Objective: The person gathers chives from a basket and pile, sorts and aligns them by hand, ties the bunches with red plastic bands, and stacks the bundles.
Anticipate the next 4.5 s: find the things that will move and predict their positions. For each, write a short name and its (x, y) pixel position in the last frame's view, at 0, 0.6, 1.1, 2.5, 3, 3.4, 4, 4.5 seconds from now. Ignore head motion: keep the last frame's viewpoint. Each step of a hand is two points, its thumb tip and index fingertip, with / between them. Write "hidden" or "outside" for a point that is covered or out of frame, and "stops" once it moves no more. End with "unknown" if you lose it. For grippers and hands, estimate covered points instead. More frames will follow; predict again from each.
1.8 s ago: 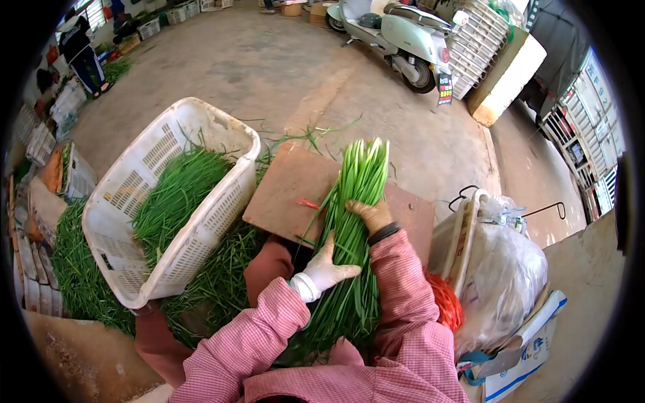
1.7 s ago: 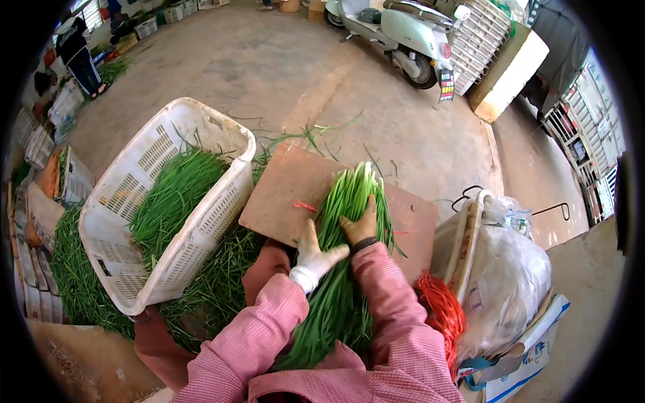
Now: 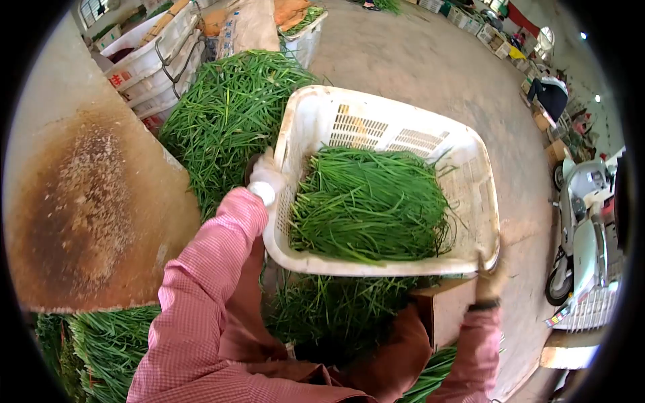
white plastic basket: (381, 186) (354, 167) (352, 170) (391, 189) stops
small bunch of chives: hidden (362, 174) (356, 180) (388, 194) (539, 184) (364, 295) (200, 312) (248, 380)
left hand: (283, 172)/(272, 149) (288, 177)/(276, 148) (286, 176)/(278, 147) (339, 211)/(342, 192) (341, 191)/(338, 174) (379, 342)/(376, 234) (235, 384)/(245, 337) (213, 401)/(220, 390)
right hand: (483, 254)/(497, 239) (315, 172)/(327, 152) (325, 195)/(329, 175) (351, 199)/(354, 190) (557, 190)/(565, 178) (297, 290)/(310, 228) (199, 351)/(210, 322) (337, 358)/(313, 341)

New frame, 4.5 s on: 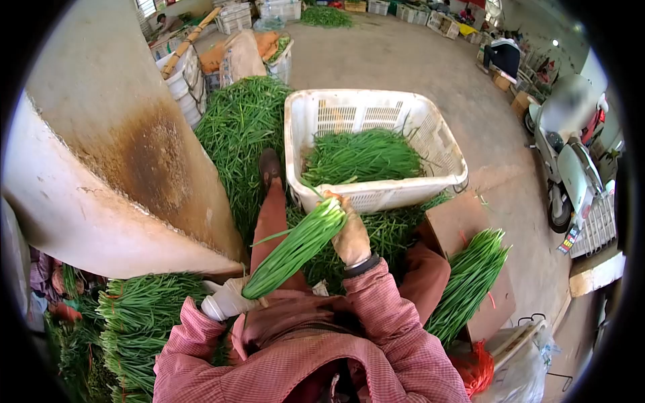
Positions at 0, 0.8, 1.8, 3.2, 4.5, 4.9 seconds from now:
small bunch of chives: (294, 250) (291, 282) (289, 288) (282, 283) (293, 283) (323, 292)
left hand: (263, 304)/(270, 289) (244, 290)/(254, 269) (268, 321)/(270, 309) (269, 340)/(273, 334) (270, 329)/(271, 317) (283, 335)/(288, 283)
right hand: (351, 200)/(332, 194) (367, 228)/(367, 227) (325, 274)/(324, 267) (356, 250)/(348, 249) (397, 242)/(404, 240) (363, 239)/(331, 237)

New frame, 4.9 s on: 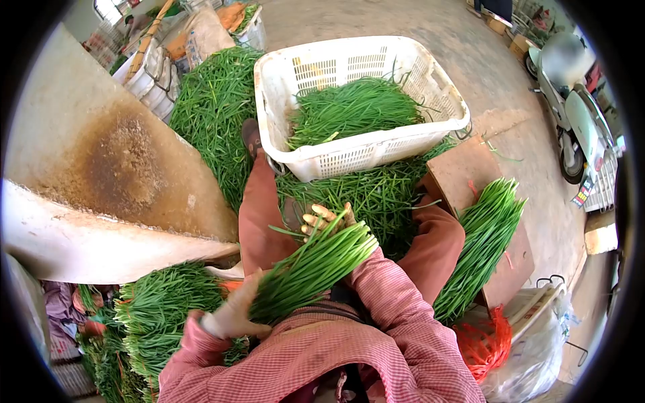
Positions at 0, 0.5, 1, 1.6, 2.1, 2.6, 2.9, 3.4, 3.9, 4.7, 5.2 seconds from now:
small bunch of chives: (307, 272) (327, 272) (320, 264) (303, 257) (283, 283) (234, 177) (190, 176) (262, 208) (284, 224) (308, 224) (310, 225)
left hand: (269, 323)/(266, 266) (315, 301)/(320, 279) (314, 294)/(317, 273) (306, 292)/(313, 271) (307, 256)/(309, 215) (179, 119)/(183, 109) (138, 149)/(138, 142) (149, 186)/(183, 145) (238, 196)/(219, 165) (237, 178)/(228, 154) (232, 187)/(234, 186)
right hand: (351, 204)/(312, 206) (395, 175)/(385, 184) (339, 232)/(338, 222) (320, 213)/(310, 196) (301, 230)/(296, 204) (303, 260)/(297, 241) (377, 185)/(402, 139) (265, 247)/(262, 220) (291, 260)/(268, 244) (317, 257)/(289, 240) (318, 258)/(293, 241)

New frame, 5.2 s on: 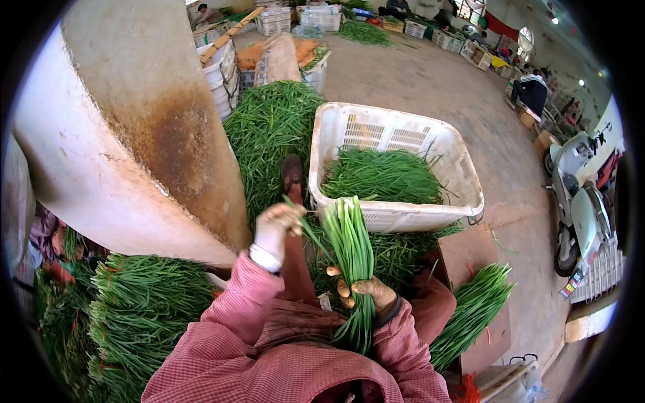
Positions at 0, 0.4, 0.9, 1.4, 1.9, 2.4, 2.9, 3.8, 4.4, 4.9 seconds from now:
small bunch of chives: (354, 262) (353, 266) (352, 271) (357, 269) (360, 269) (366, 274) (347, 250) (331, 233) (402, 233) (503, 321)
left hand: (293, 211)/(295, 211) (312, 200)/(308, 177) (327, 225)/(331, 216) (285, 160)/(284, 160) (322, 234)/(327, 230) (323, 241)/(327, 244) (341, 217)/(351, 211) (321, 198)/(326, 181) (393, 192)/(409, 180) (507, 278)/(487, 254)
right hand: (355, 289)/(332, 271) (350, 289)/(337, 273) (347, 292)/(336, 277) (349, 291)/(342, 274) (350, 289)/(345, 272) (353, 289)/(351, 274) (342, 273)/(358, 252) (342, 259)/(380, 216) (392, 264)/(411, 239) (507, 311)/(510, 311)

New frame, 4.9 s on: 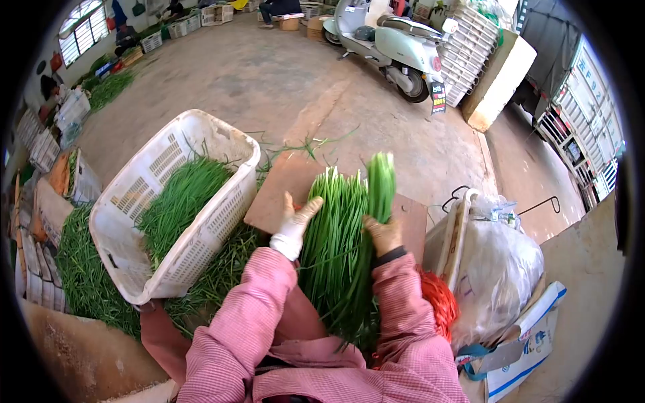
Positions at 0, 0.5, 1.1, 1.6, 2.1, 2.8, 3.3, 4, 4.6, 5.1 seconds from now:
large bunch of chives: (333, 242) (344, 220) (339, 225) (343, 232) stops
small bunch of chives: (373, 227) (362, 219) hidden hidden hidden hidden hidden hidden hidden hidden
red plastic band: (301, 208) (301, 208) (301, 208) (373, 226) (369, 224) (376, 208) (381, 191) (317, 208) (325, 206) (323, 203)
left hand: (318, 202)/(285, 194) (353, 211)/(310, 201) (356, 217)/(318, 204) (311, 203)/(292, 214) (302, 207)/(294, 207) (304, 203)/(302, 200) (310, 202)/(310, 202) (312, 207)/(319, 210) (324, 210)/(324, 207) (323, 204)/(324, 203)
right hand: (364, 217)/(371, 209) (344, 219)/(358, 204) (357, 213)/(352, 215) (384, 229)/(381, 234) (375, 221)/(382, 225) (373, 215)/(377, 218) (382, 199)/(379, 198) (322, 210)/(320, 207) (333, 207)/(334, 207) (329, 210)/(331, 205)

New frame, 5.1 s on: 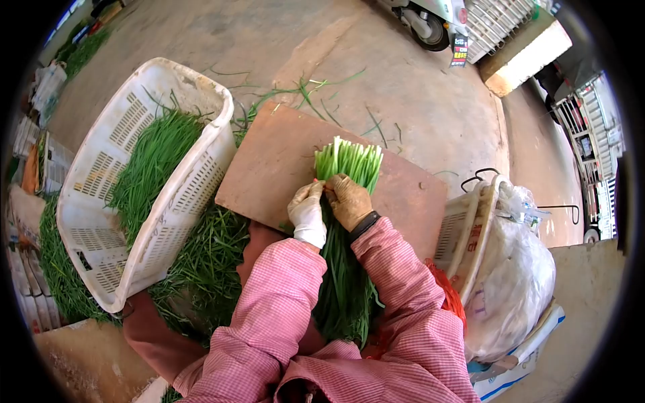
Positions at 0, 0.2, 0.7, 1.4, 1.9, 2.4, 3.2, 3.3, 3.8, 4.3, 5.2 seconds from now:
large bunch of chives: (345, 232) (345, 232) (345, 232) (370, 261) (359, 224) (325, 187) (337, 187) (337, 187) (340, 186) (336, 188) (334, 192)
red plastic band: (319, 182) (334, 184) (351, 205) (347, 232) (321, 212) (289, 195) (282, 211) (283, 217) (299, 214) (285, 216) (289, 220)
left hand: (320, 184)/(322, 181) (328, 188)/(326, 184) (340, 194)/(295, 168) (369, 239)/(387, 238) (342, 217)/(358, 223) (349, 210)/(371, 209) (278, 232)/(267, 189) (275, 219)/(271, 192) (285, 233)/(276, 190) (282, 244)/(266, 186) (288, 245)/(272, 191)
right hand: (328, 193)/(330, 186) (328, 200)/(331, 188) (370, 208)/(365, 200) (365, 207)/(358, 212) (327, 194)/(333, 202) (280, 177)/(288, 177) (289, 225)/(284, 238) (290, 218)/(284, 233) (298, 180)/(276, 171) (304, 188)/(302, 182) (316, 163)/(316, 155)

